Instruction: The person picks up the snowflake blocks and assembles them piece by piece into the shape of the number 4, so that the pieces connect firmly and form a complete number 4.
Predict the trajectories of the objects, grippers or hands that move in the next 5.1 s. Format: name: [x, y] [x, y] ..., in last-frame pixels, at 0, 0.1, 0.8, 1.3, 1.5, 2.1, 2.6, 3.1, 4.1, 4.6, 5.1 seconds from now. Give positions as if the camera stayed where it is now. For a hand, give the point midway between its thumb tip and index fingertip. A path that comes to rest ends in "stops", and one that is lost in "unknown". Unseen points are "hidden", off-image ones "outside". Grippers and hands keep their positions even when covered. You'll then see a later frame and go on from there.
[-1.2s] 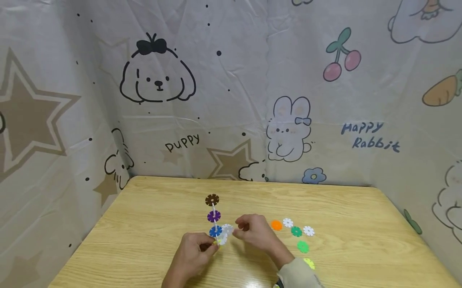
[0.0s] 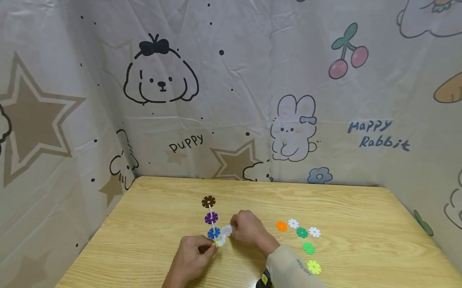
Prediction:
multicolored snowflake block assembly: [214, 230] [213, 230] [216, 230] [219, 229] [221, 230] [229, 231] [233, 232] stops
white snowflake block: [231, 230] [231, 230] [235, 230] [242, 228] [246, 227] [251, 226] [251, 228] stops
left hand: [217, 246] [217, 245] [220, 244] [222, 245] [223, 245] [230, 246] [233, 246] stops
right hand: [233, 226] [232, 227] [236, 229] [246, 228] [249, 226] [252, 225] [252, 227] [254, 228] stops

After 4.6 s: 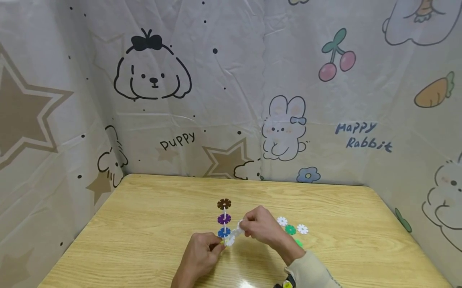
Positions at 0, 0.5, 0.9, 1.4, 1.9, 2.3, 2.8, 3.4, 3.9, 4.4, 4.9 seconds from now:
multicolored snowflake block assembly: [224, 230] [225, 231] [228, 232] [221, 238] [216, 242] [216, 242] [213, 241] [211, 241] stops
white snowflake block: [242, 226] [243, 227] [245, 226] [240, 232] [236, 235] [234, 234] [232, 233] [228, 234] stops
right hand: [244, 228] [245, 227] [247, 227] [241, 233] [237, 236] [235, 236] [231, 229] [235, 222] [239, 222] [242, 223] [242, 225]

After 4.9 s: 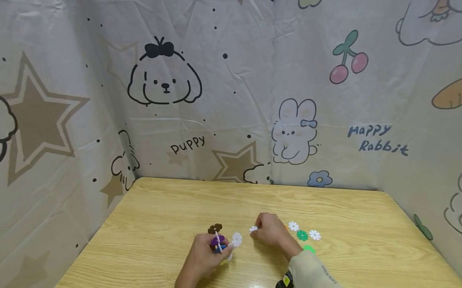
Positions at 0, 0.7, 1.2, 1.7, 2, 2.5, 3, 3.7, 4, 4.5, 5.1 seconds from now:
left hand: [232, 245] [233, 246] [233, 246] [234, 246] [234, 246] [234, 247] [235, 245] [236, 245] [237, 246] [239, 244] [240, 239]

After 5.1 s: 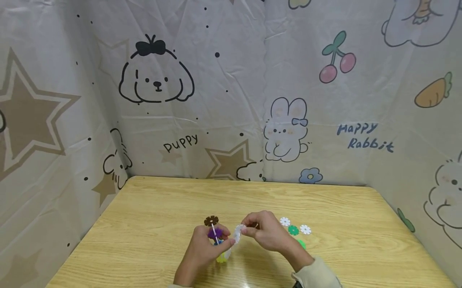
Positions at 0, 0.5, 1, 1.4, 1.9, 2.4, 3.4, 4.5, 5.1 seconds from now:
orange snowflake block: hidden hidden [276, 223] hidden hidden hidden [273, 224] [273, 228] [262, 223]
right hand: [240, 228] [239, 229] [237, 230] [240, 227] [255, 221] [267, 218] [272, 223] [275, 228] [262, 223]

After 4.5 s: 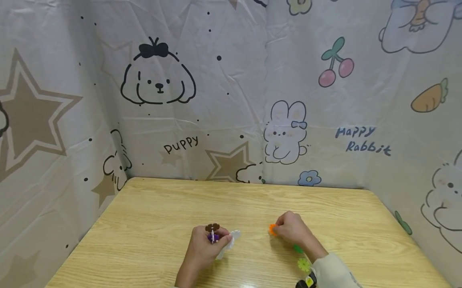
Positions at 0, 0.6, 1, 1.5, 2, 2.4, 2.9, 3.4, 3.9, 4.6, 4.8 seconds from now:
orange snowflake block: [273, 230] [262, 224] [255, 223] [248, 224] [246, 226] stops
right hand: [275, 230] [263, 225] [255, 223] [249, 225] [247, 227] [245, 228] [244, 224] [243, 224] [245, 224] stops

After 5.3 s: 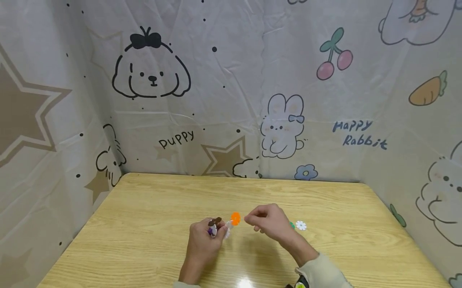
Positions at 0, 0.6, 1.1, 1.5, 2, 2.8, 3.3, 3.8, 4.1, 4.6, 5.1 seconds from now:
white snowflake block: [281, 218] [281, 218] [281, 218] [281, 218] [281, 218] [282, 216] [282, 217] [282, 220] [280, 218] [269, 216] [259, 215]
right hand: [244, 217] [262, 212] [272, 211] [277, 211] [279, 211] [279, 216] [279, 218] [280, 218] [277, 217] [267, 216] [258, 214]

